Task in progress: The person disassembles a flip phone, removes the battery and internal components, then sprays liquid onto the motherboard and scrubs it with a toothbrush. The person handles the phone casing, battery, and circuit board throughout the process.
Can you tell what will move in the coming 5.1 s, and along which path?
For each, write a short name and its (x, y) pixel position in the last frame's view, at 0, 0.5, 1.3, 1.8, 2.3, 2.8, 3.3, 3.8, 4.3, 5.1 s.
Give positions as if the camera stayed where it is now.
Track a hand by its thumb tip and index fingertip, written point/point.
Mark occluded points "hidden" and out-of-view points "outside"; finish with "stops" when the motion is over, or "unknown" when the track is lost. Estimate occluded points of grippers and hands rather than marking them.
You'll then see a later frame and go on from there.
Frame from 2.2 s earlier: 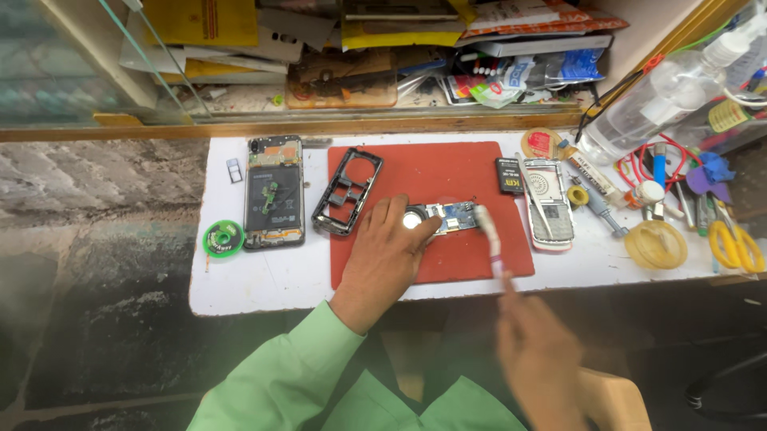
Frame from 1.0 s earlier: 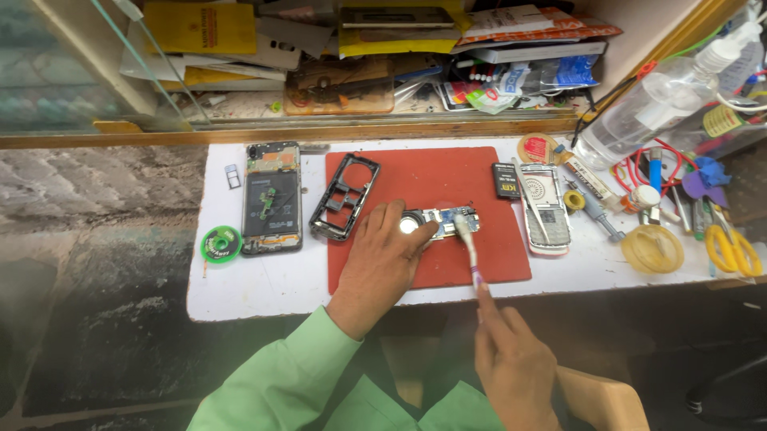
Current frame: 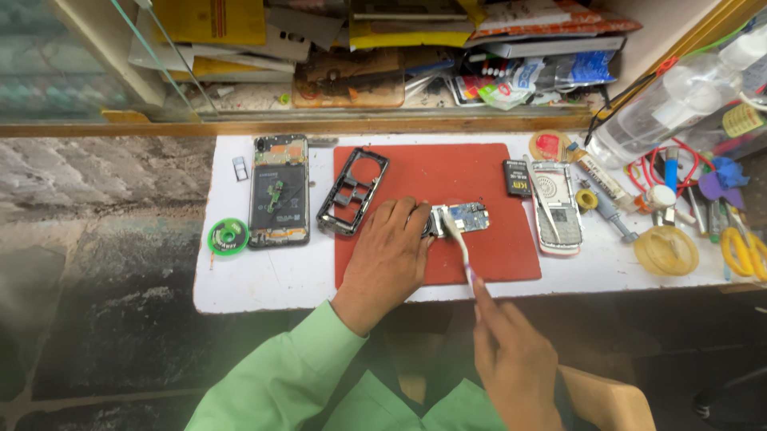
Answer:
white and purple toothbrush: (470, 273) (466, 266) (497, 260) (493, 257) (477, 261) (467, 262) (483, 270) (466, 276) (464, 264) (482, 280)
right hand: (476, 319)/(473, 280) (476, 317)/(473, 279) (496, 305)/(496, 266) (492, 306)/(490, 267) (484, 305)/(481, 267) (482, 308)/(478, 271) (488, 309)/(481, 266) (482, 326)/(479, 285) (473, 315)/(470, 277) (501, 317)/(501, 280)

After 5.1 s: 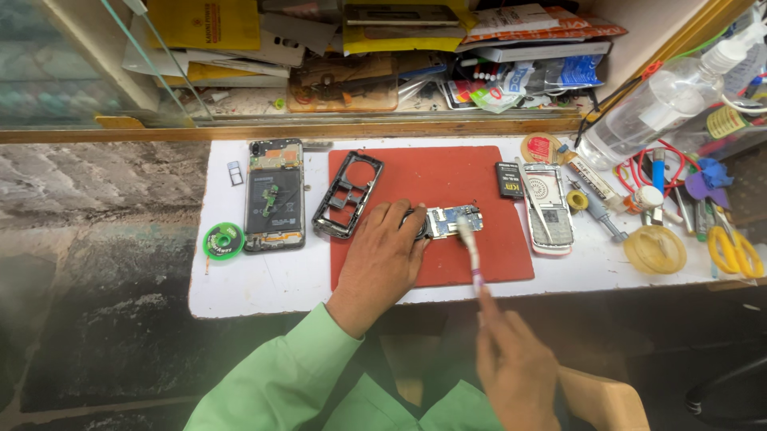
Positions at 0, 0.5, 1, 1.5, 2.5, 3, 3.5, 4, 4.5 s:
white and purple toothbrush: (478, 280) (493, 273) (494, 270) (500, 258) (497, 257) (498, 264) (501, 275) (505, 274) (491, 258)
right hand: (497, 317)/(497, 279) (498, 316)/(496, 280) (499, 314)/(498, 277) (507, 305)/(505, 269) (506, 302)/(503, 266) (506, 306)/(504, 270) (505, 315)/(505, 277) (508, 312)/(507, 276) (506, 300)/(501, 264)

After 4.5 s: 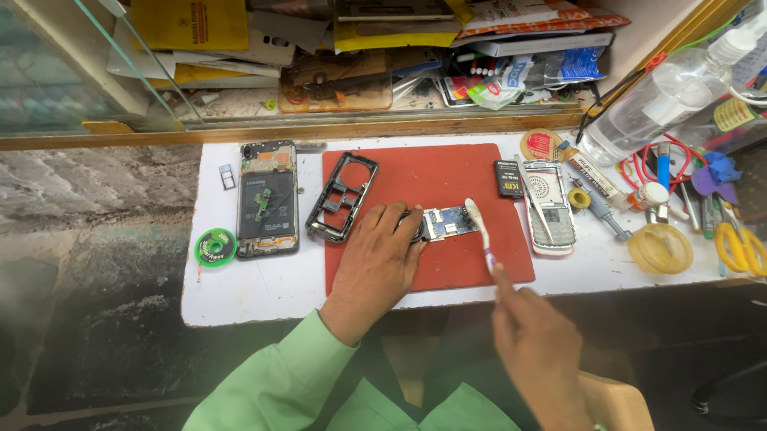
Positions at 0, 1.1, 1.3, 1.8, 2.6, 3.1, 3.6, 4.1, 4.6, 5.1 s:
white and purple toothbrush: (490, 260) (499, 258) (500, 264) (477, 283) (495, 271) (504, 269) (499, 258) (504, 252) (495, 259) (454, 273)
right hand: (505, 303)/(500, 266) (505, 307)/(502, 270) (502, 313)/(499, 278) (497, 322)/(495, 286) (509, 313)/(507, 278) (508, 316)/(506, 279) (511, 300)/(508, 266) (521, 292)/(512, 259) (511, 292)/(503, 261) (481, 312)/(475, 269)

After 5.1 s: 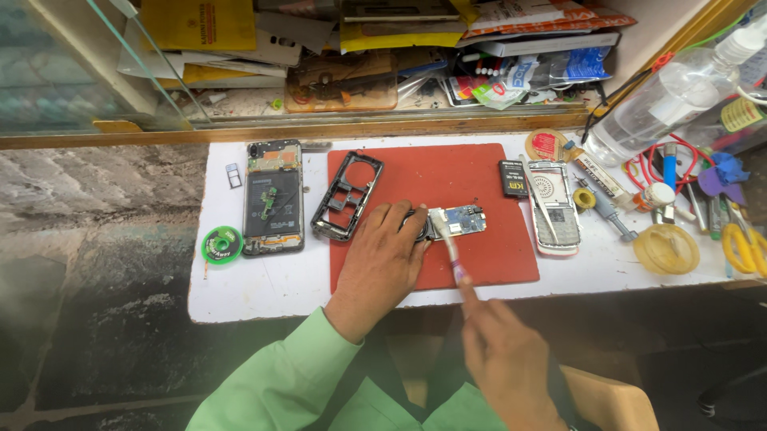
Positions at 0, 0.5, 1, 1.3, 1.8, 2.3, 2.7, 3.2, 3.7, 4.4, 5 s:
white and purple toothbrush: (458, 271) (461, 277) (553, 249) (552, 281) (763, 209) outside outside outside outside (483, 404) (496, 265)
right hand: (485, 310)/(479, 267) (487, 314)/(484, 279) (564, 290)/(554, 242) (560, 290)/(555, 237) outside outside outside outside outside (506, 336)/(489, 330) (521, 305)/(514, 268)

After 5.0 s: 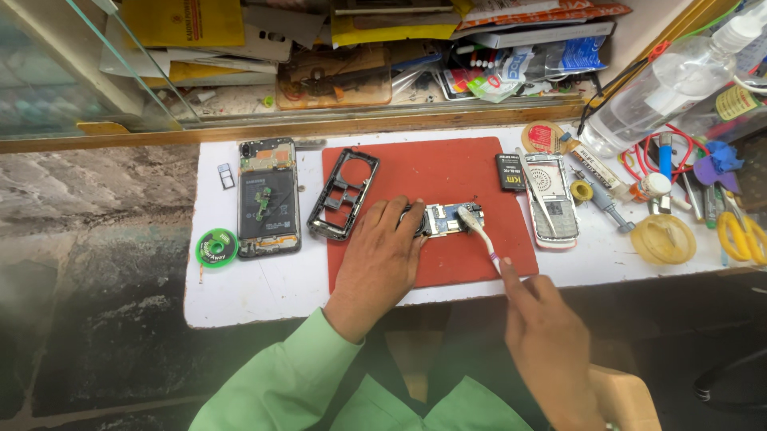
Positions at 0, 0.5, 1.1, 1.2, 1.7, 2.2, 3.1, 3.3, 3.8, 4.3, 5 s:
white and purple toothbrush: (496, 261) (483, 264) (474, 278) (497, 262) (480, 266) (458, 247) (512, 254) (510, 250) (511, 249) (515, 249) (507, 265)
left hand: (422, 242)/(419, 204) (421, 242)/(418, 204) (420, 241)/(417, 203) (419, 241)/(416, 204) (421, 243)/(418, 205) (419, 242)/(418, 203) (422, 241)/(417, 204) (421, 242)/(417, 204) (421, 243)/(416, 205) (422, 244)/(418, 205) (414, 244)/(432, 222)
right hand: (521, 301)/(513, 264) (512, 298)/(500, 262) (504, 313)/(496, 269) (499, 309)/(491, 269) (491, 310)/(481, 273) (474, 288)/(466, 254) (531, 282)/(518, 251) (536, 277)/(522, 247) (542, 272)/(523, 246) (538, 281)/(526, 251) (523, 301)/(511, 265)

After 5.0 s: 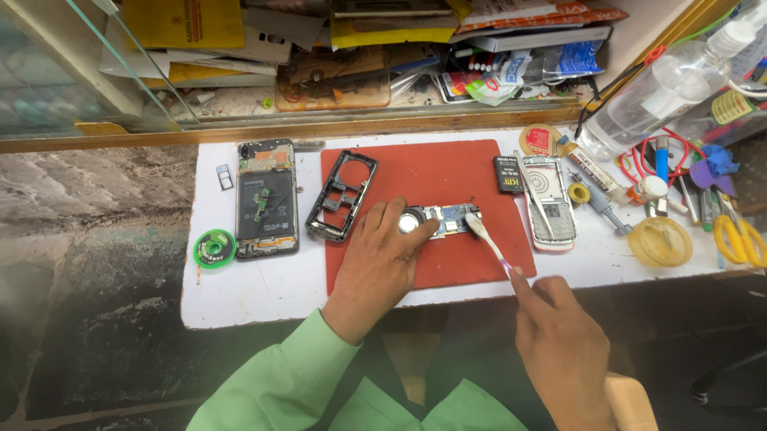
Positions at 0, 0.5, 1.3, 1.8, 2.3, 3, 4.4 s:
white and purple toothbrush: (507, 266) (497, 252) (530, 262) (497, 256) (507, 280) (512, 265) (501, 273)
right hand: (523, 301)/(511, 266) (515, 294)/(505, 260) (537, 295)/(533, 266) (511, 298)/(503, 264) (518, 313)/(510, 275) (534, 293)/(522, 267) (507, 320)/(498, 279)

